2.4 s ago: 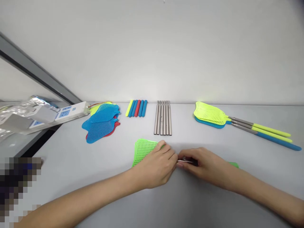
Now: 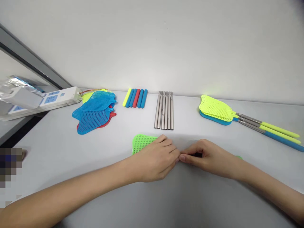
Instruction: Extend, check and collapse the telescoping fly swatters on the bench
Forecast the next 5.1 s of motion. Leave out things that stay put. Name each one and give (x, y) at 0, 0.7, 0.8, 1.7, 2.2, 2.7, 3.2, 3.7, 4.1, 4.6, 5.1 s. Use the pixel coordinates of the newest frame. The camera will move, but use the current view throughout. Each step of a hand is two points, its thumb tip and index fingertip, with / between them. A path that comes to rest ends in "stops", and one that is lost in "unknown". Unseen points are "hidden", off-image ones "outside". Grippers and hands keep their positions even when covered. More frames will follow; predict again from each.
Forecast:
green telescoping fly swatter: (183, 155) (181, 153) (181, 153) (178, 154) (177, 154) (177, 152) (176, 152) (177, 151) stops
left hand: (177, 161)/(172, 164) (172, 155)/(169, 157) (172, 155)/(170, 157) (177, 160)/(168, 165) (176, 158)/(167, 164) (175, 157)/(166, 159) (173, 157)/(167, 162) (173, 154)/(164, 157) (173, 153)/(164, 155) (171, 153)/(161, 153) (170, 152)/(161, 154)
right hand: (183, 158)/(199, 169) (182, 158)/(204, 157) (182, 158)/(205, 156) (183, 158)/(202, 159) (182, 156)/(200, 159) (182, 154)/(201, 156) (183, 154)/(202, 157) (183, 154)/(202, 155) stops

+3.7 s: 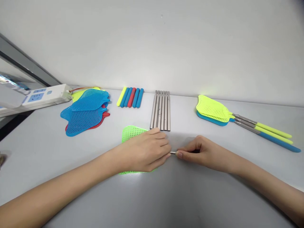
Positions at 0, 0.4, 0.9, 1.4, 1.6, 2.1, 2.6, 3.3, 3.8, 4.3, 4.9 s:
green telescoping fly swatter: (174, 153) (173, 153) (173, 152) (173, 152) (173, 152) (174, 154) (178, 157) (177, 157) (175, 152) (174, 151) (180, 160)
left hand: (170, 157)/(161, 159) (170, 155)/(160, 157) (168, 155)/(158, 155) (167, 155)/(157, 156) (167, 155)/(157, 156) (170, 158)/(161, 159) (163, 159)/(164, 165) (168, 159)/(165, 164) (169, 153)/(160, 157) (165, 152)/(158, 156) (167, 159)/(168, 162)
right hand: (181, 156)/(201, 157) (180, 155)/(200, 155) (180, 155)/(201, 155) (180, 155)/(200, 155) (180, 155)/(200, 155) (180, 157)/(199, 161) (183, 159)/(199, 165) (181, 160)/(193, 167) (182, 155)/(201, 160) (182, 155)/(194, 165) (183, 159)/(192, 174)

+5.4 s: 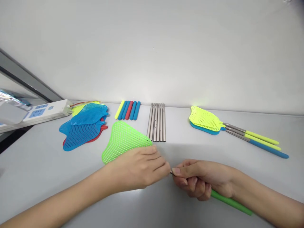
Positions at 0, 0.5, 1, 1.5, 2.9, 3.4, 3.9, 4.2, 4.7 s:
green telescoping fly swatter: (171, 172) (165, 169) (169, 172) (172, 173) (170, 166) (173, 169) (168, 166) stops
left hand: (162, 168)/(161, 171) (152, 163)/(142, 173) (166, 172)/(153, 177) (169, 173)/(157, 172) (165, 166)/(154, 170) (167, 171)/(167, 178) (163, 167)/(159, 174) (164, 164)/(159, 172) (165, 165)/(155, 171)
right hand: (174, 174)/(188, 183) (173, 173)/(185, 183) (172, 173)/(186, 184) (175, 175)/(190, 185) (177, 169)/(189, 181) (176, 171)/(189, 183) (175, 168)/(187, 181) stops

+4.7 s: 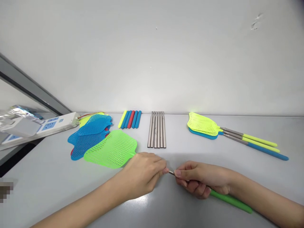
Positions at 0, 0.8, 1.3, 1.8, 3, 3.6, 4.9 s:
left hand: (166, 169)/(157, 176) (172, 180)/(168, 182) (173, 178)/(166, 180) (170, 171)/(161, 172) (169, 169)/(158, 166) (167, 169)/(156, 166) (171, 170)/(162, 168)

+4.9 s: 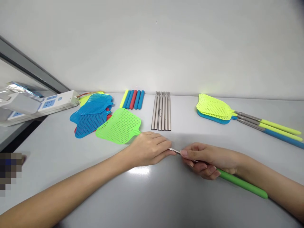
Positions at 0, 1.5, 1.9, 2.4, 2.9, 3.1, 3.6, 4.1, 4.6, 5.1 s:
green telescoping fly swatter: (174, 151) (173, 149) (172, 150) (166, 143) (165, 142) (166, 141) (165, 140) (165, 139) (165, 139) (165, 137)
left hand: (175, 153)/(165, 150) (172, 150)/(163, 149) (171, 150)/(161, 150) (167, 145)/(158, 146) (167, 143)/(156, 146) (167, 143)/(156, 145) (165, 140)/(153, 142) (165, 140)/(155, 141) (166, 141)/(158, 142) (163, 137)/(158, 138)
right hand: (183, 154)/(194, 165) (182, 153)/(191, 164) (182, 156)/(191, 166) (175, 146)/(180, 159) (173, 148)/(188, 157) (174, 147)/(189, 156) (175, 144)/(190, 155) (176, 143)/(183, 156) (183, 147)/(177, 154) (185, 143)/(186, 152)

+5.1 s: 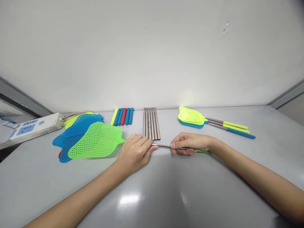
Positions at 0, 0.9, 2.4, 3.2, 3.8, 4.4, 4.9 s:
green telescoping fly swatter: (156, 145) (149, 156) (148, 150) (152, 154) (151, 155) (151, 152) (150, 150)
left hand: (155, 146)/(150, 148) (156, 155)/(156, 159) (158, 151)/(152, 154) (161, 157)/(157, 161) (164, 156)/(154, 161) (161, 157)/(153, 152) (157, 151)/(150, 152)
right hand: (173, 147)/(175, 155) (163, 157)/(164, 167) (167, 152)/(169, 163) (166, 155)/(173, 166) (168, 154)/(179, 164) (167, 157)/(178, 162) (165, 157)/(175, 160)

